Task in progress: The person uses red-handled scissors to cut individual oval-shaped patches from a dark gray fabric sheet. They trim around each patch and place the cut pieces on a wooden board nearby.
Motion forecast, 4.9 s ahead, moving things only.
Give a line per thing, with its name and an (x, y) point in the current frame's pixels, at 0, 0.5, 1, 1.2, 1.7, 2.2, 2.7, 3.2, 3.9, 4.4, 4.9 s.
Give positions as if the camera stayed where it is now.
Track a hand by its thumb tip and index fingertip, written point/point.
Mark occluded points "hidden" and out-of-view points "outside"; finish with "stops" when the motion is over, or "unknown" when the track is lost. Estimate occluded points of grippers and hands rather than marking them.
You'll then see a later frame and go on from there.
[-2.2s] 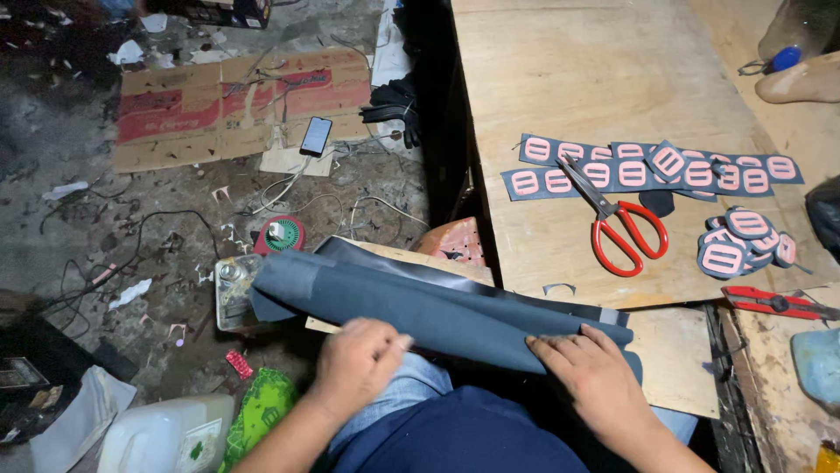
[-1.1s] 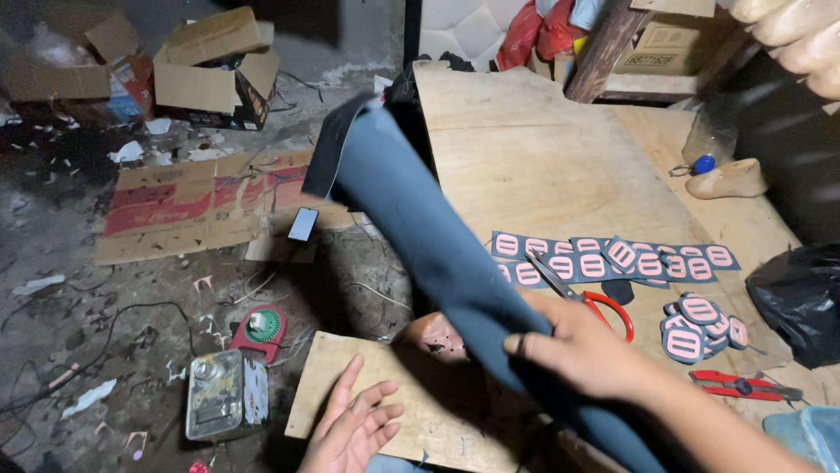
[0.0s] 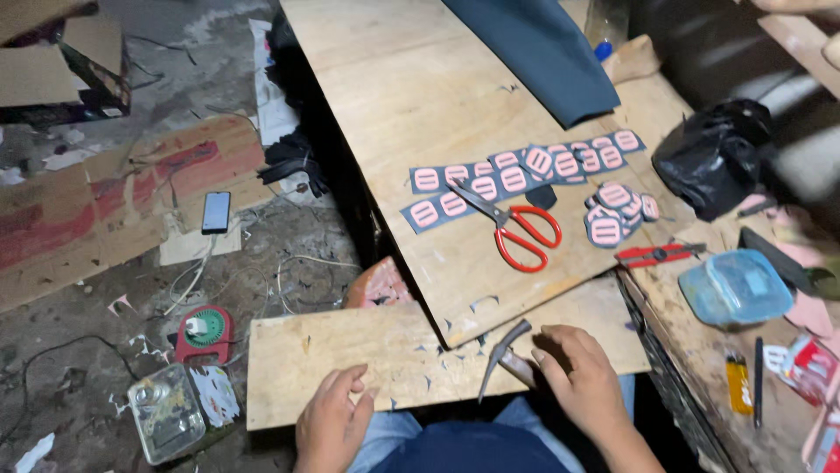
red-handled scissors: (507, 225) (507, 225) (507, 225) (507, 225) (507, 219) (493, 260) (499, 364) (485, 358) (469, 344) (505, 321) (570, 272)
gray strip with pink oval patches: (496, 189) (496, 189) (496, 189) (496, 189) (509, 180) (507, 187) (493, 226) (491, 232) (488, 236) (508, 227) (508, 227)
square gray patch with pink oval: hidden hidden hidden hidden hidden hidden hidden hidden hidden (466, 343) (550, 256)
left hand: (371, 396)/(365, 365) (375, 402)/(369, 385) (386, 389)/(376, 374) (414, 362)/(405, 352) (463, 220)/(451, 188) (458, 222)/(445, 195) (421, 292)/(425, 284) (419, 296)/(421, 286) (411, 303)/(416, 292) (468, 344)/(466, 326) (403, 276)/(403, 270)
right hand: (538, 357)/(546, 335) (538, 417)/(544, 382) (543, 399)/(551, 369) (548, 362)/(555, 347) (556, 251)/(560, 217) (539, 287)/(529, 264) (526, 402)/(510, 370) (496, 369)/(496, 383) (472, 350)/(483, 368) (489, 353)/(497, 340) (555, 292)/(571, 293)

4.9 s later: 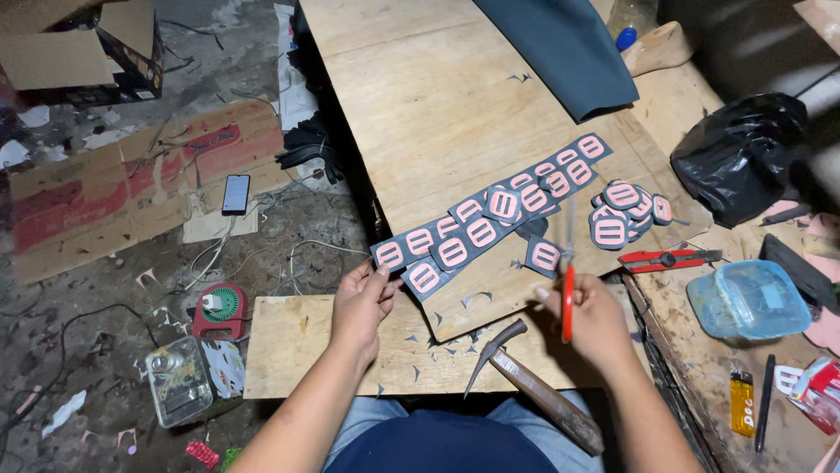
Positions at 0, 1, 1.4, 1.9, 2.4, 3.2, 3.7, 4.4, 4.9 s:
red-handled scissors: (568, 273) (519, 337) (539, 333) (476, 365) (460, 362) (468, 371) (473, 393) (483, 416) (495, 293)
gray strip with pink oval patches: (496, 225) (522, 207) (470, 244) (471, 249) (471, 255) (469, 262) (463, 270) (466, 281) (474, 294)
loose pink and gray patch: (503, 204) (503, 204) (503, 204) (503, 204) (503, 204) (503, 204) (503, 204) (503, 204) (456, 324)
square gray patch with pink oval: hidden hidden hidden hidden hidden (392, 329) (492, 281) (544, 253) (544, 253)
left hand: (385, 270)/(386, 263) (445, 242)/(439, 247) (387, 278)/(393, 283) (397, 314)/(394, 305) (397, 324)/(397, 316) (389, 326)/(387, 317) (482, 289)/(475, 265) (418, 333)/(418, 319) (433, 364)/(445, 325)
right hand: (540, 295)/(558, 296) (528, 345)/(501, 356) (544, 343)/(519, 345) (476, 380)/(474, 389) (455, 381)/(462, 390) (468, 383)/(481, 401) (475, 417)/(492, 414) (503, 441)/(510, 428) (472, 326)/(481, 309)

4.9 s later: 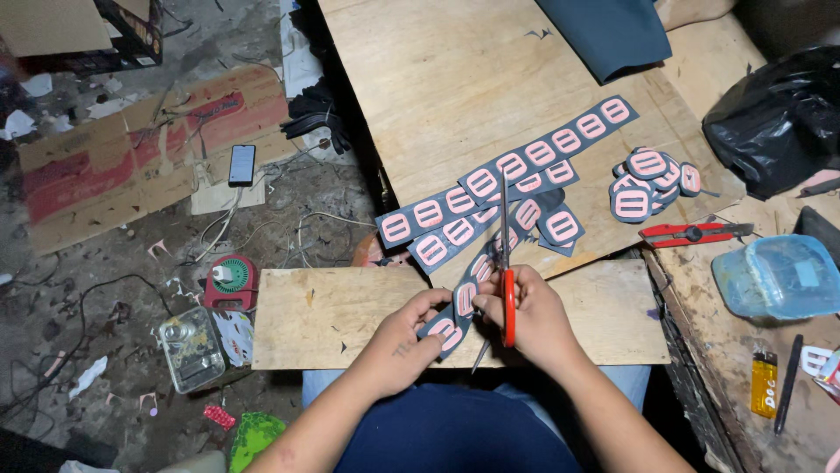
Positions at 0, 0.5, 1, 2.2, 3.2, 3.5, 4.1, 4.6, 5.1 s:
red-handled scissors: (507, 267) (595, 217) (665, 211) (469, 347) (476, 353) (490, 368) (525, 388) (530, 359) (522, 379)
gray strip with pink oval patches: (484, 268) (469, 259) (460, 258) (454, 264) (474, 257) (474, 268) (452, 261) (426, 250) (455, 295)
loose pink and gray patch: (465, 300) (526, 243) (604, 224) stops
square gray patch with pink oval: hidden hidden hidden (404, 314) (458, 258) (512, 252) stops
left hand: (441, 341)/(454, 300) (424, 323)/(433, 290) (416, 306)/(412, 295) (403, 305)/(407, 299) (455, 256)/(445, 234) (448, 279)/(428, 262) (418, 304)/(428, 270) (408, 290)/(414, 249) (429, 338)/(448, 289)
right hand: (482, 302)/(491, 284) (551, 248)/(563, 240) (617, 233)/(648, 233) (463, 362)/(489, 380) (470, 366)/(491, 388) (487, 387)/(522, 391) (531, 430)/(528, 404) (528, 387)/(518, 371) (525, 404)/(512, 391)

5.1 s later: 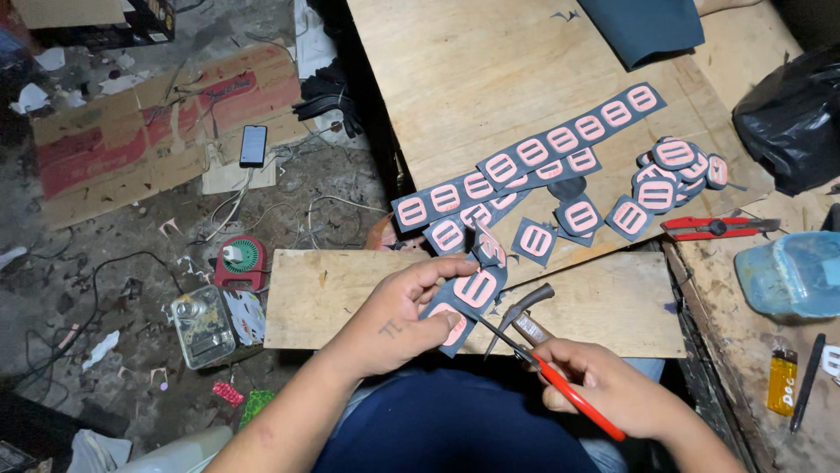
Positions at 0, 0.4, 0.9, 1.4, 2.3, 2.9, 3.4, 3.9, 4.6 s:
red-handled scissors: (541, 367) (533, 360) (536, 360) (527, 359) (571, 215) (556, 284) (530, 348) (526, 356) (529, 359)
gray strip with pink oval patches: (480, 279) (481, 282) (479, 281) (478, 284) (445, 269) (475, 282) (425, 246) (464, 287) (464, 289)
square gray patch with pink oval: hidden hidden hidden (453, 334) (546, 240) stops
left hand: (453, 321)/(473, 272) (455, 321)/(474, 272) (454, 323)/(474, 273) (457, 333)/(474, 278) (434, 286)/(427, 259) (453, 311)/(452, 270) (419, 295)/(428, 247) (440, 332)/(467, 276) (440, 335)/(466, 278)
right hand: (543, 391)/(529, 378) (539, 385)/(526, 372) (541, 384)/(534, 379) (537, 374)/(533, 381) (557, 247)/(581, 230) (524, 290)/(546, 269) (533, 384)/(524, 360) (528, 387)/(522, 374) (533, 379)/(539, 384)

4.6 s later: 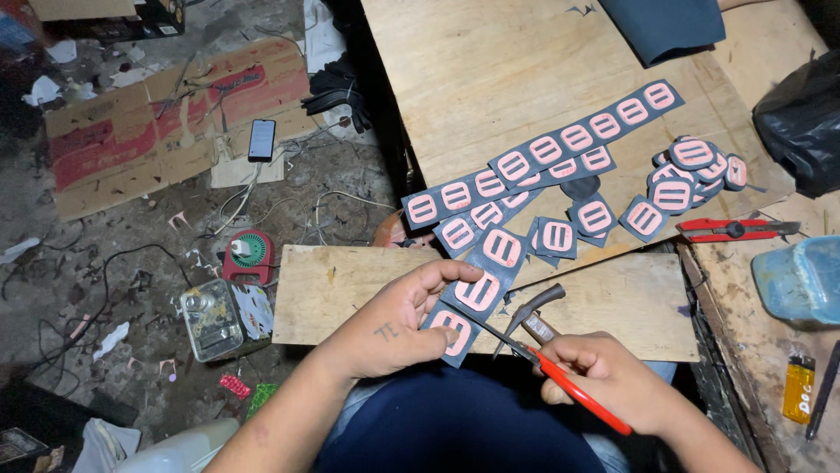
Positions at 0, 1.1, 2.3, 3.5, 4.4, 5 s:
red-handled scissors: (541, 361) (536, 367) (598, 242) (531, 347) (543, 350) (618, 212)
gray strip with pink oval patches: (478, 290) (475, 294) (442, 248) (461, 300) (455, 254) (585, 233)
square gray patch with pink oval: hidden (447, 336) (542, 266) (565, 213) stops
gray patch with pink oval: hidden hidden hidden (445, 321) (436, 303) (470, 318)
left hand: (453, 337)/(480, 279) (451, 339)/(478, 281) (436, 273)/(435, 255) (452, 326)/(469, 263) (444, 307)/(447, 245) (470, 318)/(455, 272)
right hand: (546, 382)/(551, 387) (543, 387)/(528, 381) (562, 269)/(580, 258) (538, 381)/(533, 366) (546, 400)/(552, 368) (589, 240)/(624, 232)

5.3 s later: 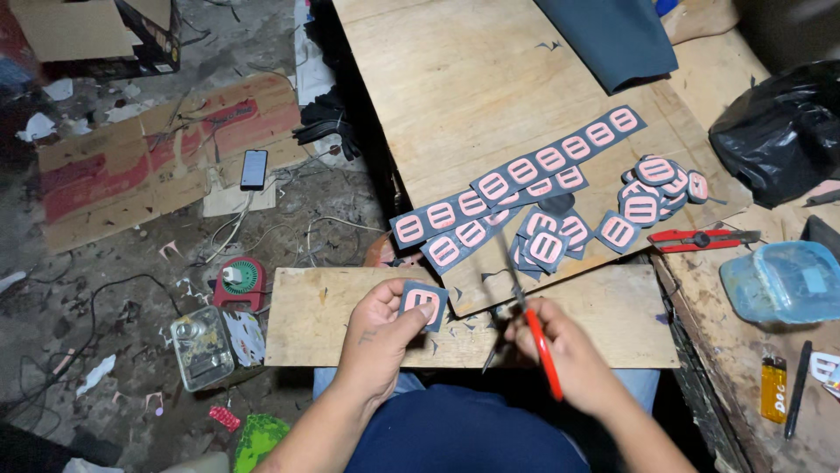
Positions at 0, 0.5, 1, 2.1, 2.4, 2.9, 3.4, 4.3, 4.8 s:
red-handled scissors: (529, 315) (491, 362) (500, 365) (499, 364) (503, 366) (503, 363) (498, 361) (503, 357) (490, 351)
gray patch with pink oval: (421, 306) (443, 320) (446, 324) (448, 325) (442, 325) (432, 315) (447, 326) (433, 316) (441, 321)
left hand: (429, 305)/(425, 289) (446, 314)/(441, 298) (450, 315)/(438, 294) (457, 328)/(462, 319) (449, 327)/(458, 320) (439, 322)/(439, 303) (452, 326)/(460, 314) (437, 316)/(438, 304) (449, 324)/(454, 311)
right hand: (519, 331)/(514, 321) (484, 386)/(471, 367) (508, 384)/(481, 372) (495, 388)/(481, 366) (502, 389)/(486, 376) (502, 382)/(489, 374) (493, 383)/(480, 365) (498, 375)/(486, 368) (484, 375)/(478, 360)

